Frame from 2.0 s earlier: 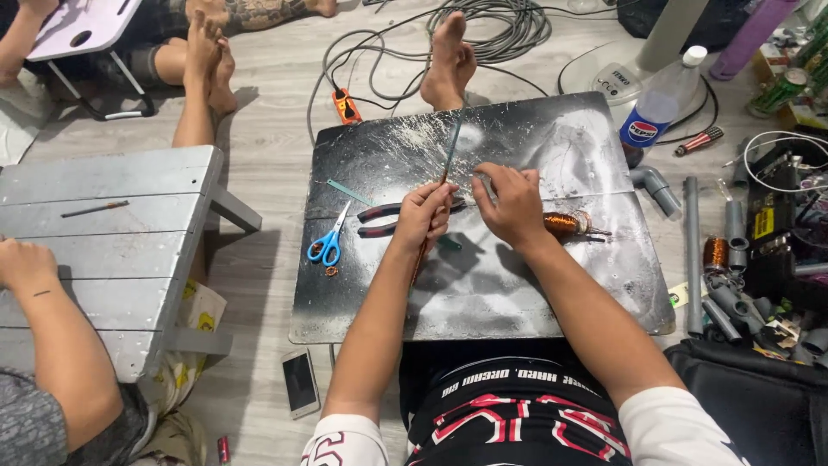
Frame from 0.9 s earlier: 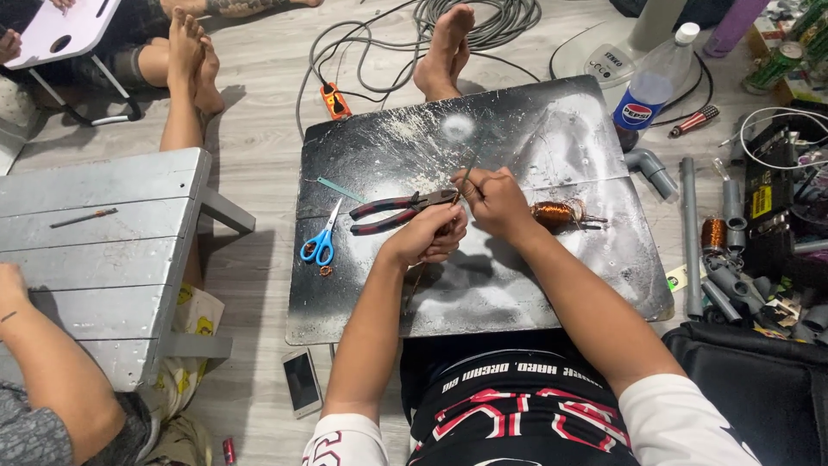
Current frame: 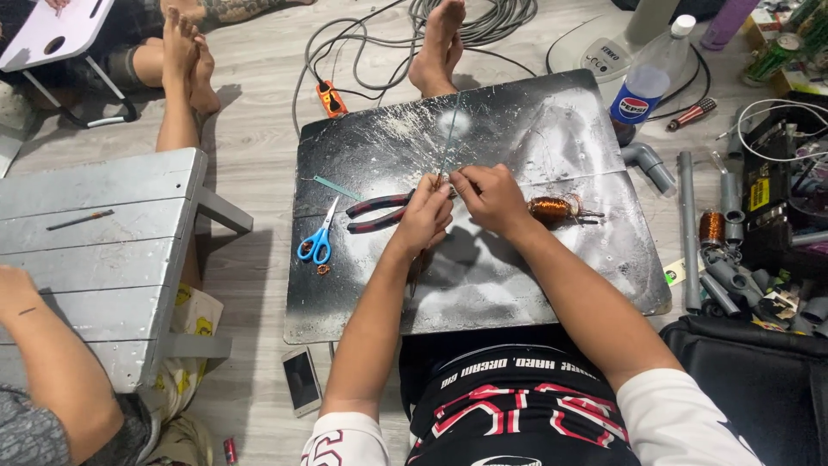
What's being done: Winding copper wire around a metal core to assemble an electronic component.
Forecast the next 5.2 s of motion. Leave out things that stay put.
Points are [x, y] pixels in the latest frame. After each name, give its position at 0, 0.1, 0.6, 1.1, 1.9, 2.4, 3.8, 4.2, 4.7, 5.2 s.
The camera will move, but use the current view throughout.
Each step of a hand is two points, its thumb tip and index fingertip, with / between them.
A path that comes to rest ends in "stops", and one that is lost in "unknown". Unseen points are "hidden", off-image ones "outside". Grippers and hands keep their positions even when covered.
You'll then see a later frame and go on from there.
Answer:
green hacksaw blade wrapped in copper wire: [435, 195] [437, 195] [437, 196] [441, 195] [428, 185] [424, 182] [439, 192] [442, 194] [436, 187] [429, 189]
left hand: [443, 184]/[447, 193] [438, 180]/[446, 187] [447, 191]/[445, 189] [452, 179]/[453, 183] [434, 172]/[436, 166] [423, 168]/[437, 161] [452, 189]/[445, 186] [442, 179]/[454, 184] [432, 178]/[445, 170] [427, 174]/[442, 180]
right hand: [449, 174]/[459, 190] [448, 173]/[460, 192] [450, 175]/[464, 194] [462, 171]/[463, 182] [453, 176]/[455, 174] [464, 170]/[456, 162] [460, 163]/[479, 167] [459, 163]/[478, 168] [453, 168]/[470, 173] [448, 190]/[448, 189]

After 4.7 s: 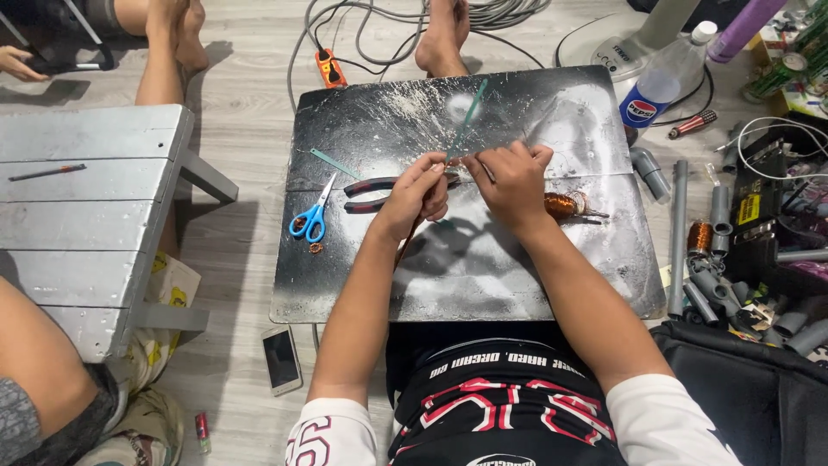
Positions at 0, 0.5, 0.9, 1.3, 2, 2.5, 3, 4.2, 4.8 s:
left hand: [438, 165]/[452, 157] [433, 160]/[448, 167] [435, 161]/[450, 165] [441, 164]/[449, 152] [443, 157]/[455, 159] [445, 158]/[459, 163] [446, 163]/[446, 172] [450, 161]/[455, 174] [456, 168]/[456, 167]
right hand: [461, 156]/[477, 163] [454, 178]/[454, 177] [457, 169]/[462, 155] [462, 162]/[467, 164] [456, 168]/[462, 170] [459, 165]/[461, 167] [457, 166]/[456, 159] [456, 165]/[449, 175] [464, 167]/[458, 165]

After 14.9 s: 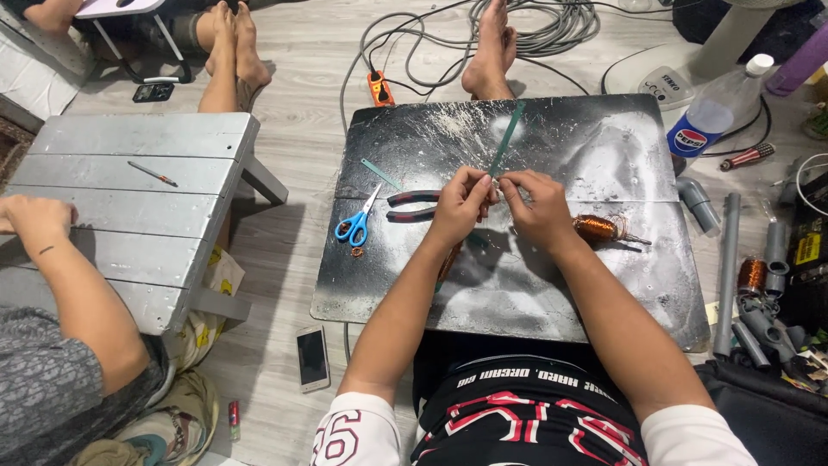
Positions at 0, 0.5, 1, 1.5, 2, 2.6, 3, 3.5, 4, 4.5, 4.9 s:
green hacksaw blade wrapped in copper wire: [481, 194] [484, 193] [481, 196] [483, 195] [485, 196] [465, 193] [474, 198] [472, 196] [455, 199] [417, 196] [365, 195]
motor armature with copper windings: [596, 228] [596, 228] [596, 228] [596, 228] [595, 230] [590, 225] [591, 225] [591, 225] [591, 225] [577, 221] [583, 214]
left hand: [487, 177]/[491, 177] [484, 175]/[492, 173] [499, 188]/[487, 177] [498, 186]/[483, 185] [490, 179]/[494, 181] [478, 171]/[482, 174] [488, 178]/[493, 183] [481, 175]/[489, 183] [457, 164]/[467, 174] [388, 153]/[406, 168] [327, 171]/[341, 175]
right hand: [502, 178]/[499, 181] [501, 179]/[501, 183] [504, 178]/[502, 183] [503, 179]/[503, 182] [505, 177]/[504, 182] [513, 182]/[507, 165] [504, 186]/[507, 181] [503, 184]/[506, 181] [525, 175]/[531, 181] [611, 135]/[612, 135] [675, 133]/[671, 117]

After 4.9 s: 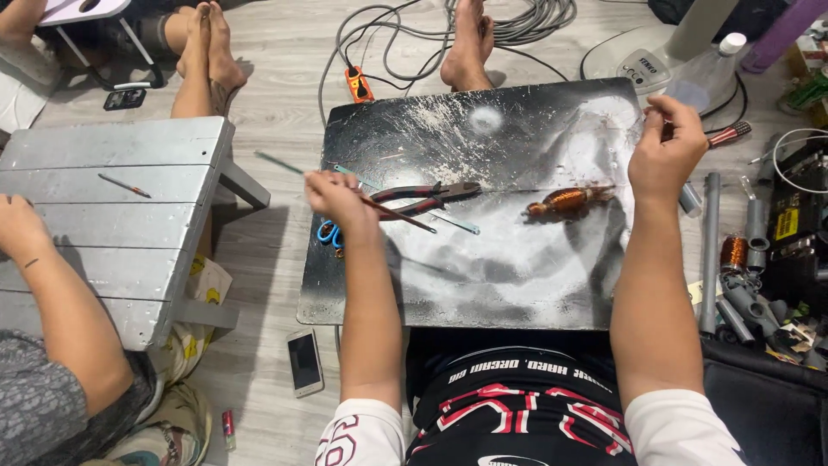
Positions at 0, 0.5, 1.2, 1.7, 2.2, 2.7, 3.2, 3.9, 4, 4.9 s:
green hacksaw blade wrapped in copper wire: [347, 193] [351, 188] [385, 182] [390, 180] [398, 182] [426, 192] [433, 187] [404, 200] [405, 203] [393, 196]
motor armature with copper windings: [567, 201] [553, 191] stops
left hand: [307, 170]/[321, 174] [316, 155]/[333, 152] [366, 147]/[374, 157] [377, 148]/[381, 157] [386, 147]/[390, 152] [422, 160]/[427, 167] [430, 160]/[434, 158] [396, 163]/[397, 168] [396, 165]/[399, 169] [378, 158]/[380, 165]
right hand: [654, 115]/[649, 99] [631, 120]/[641, 100] [575, 133]/[582, 121] [590, 137]/[586, 129] [591, 133]/[590, 126] [558, 135]/[564, 134] [507, 163]/[507, 163] [601, 116]/[597, 127] [597, 115]/[593, 129] [655, 143]/[638, 94]

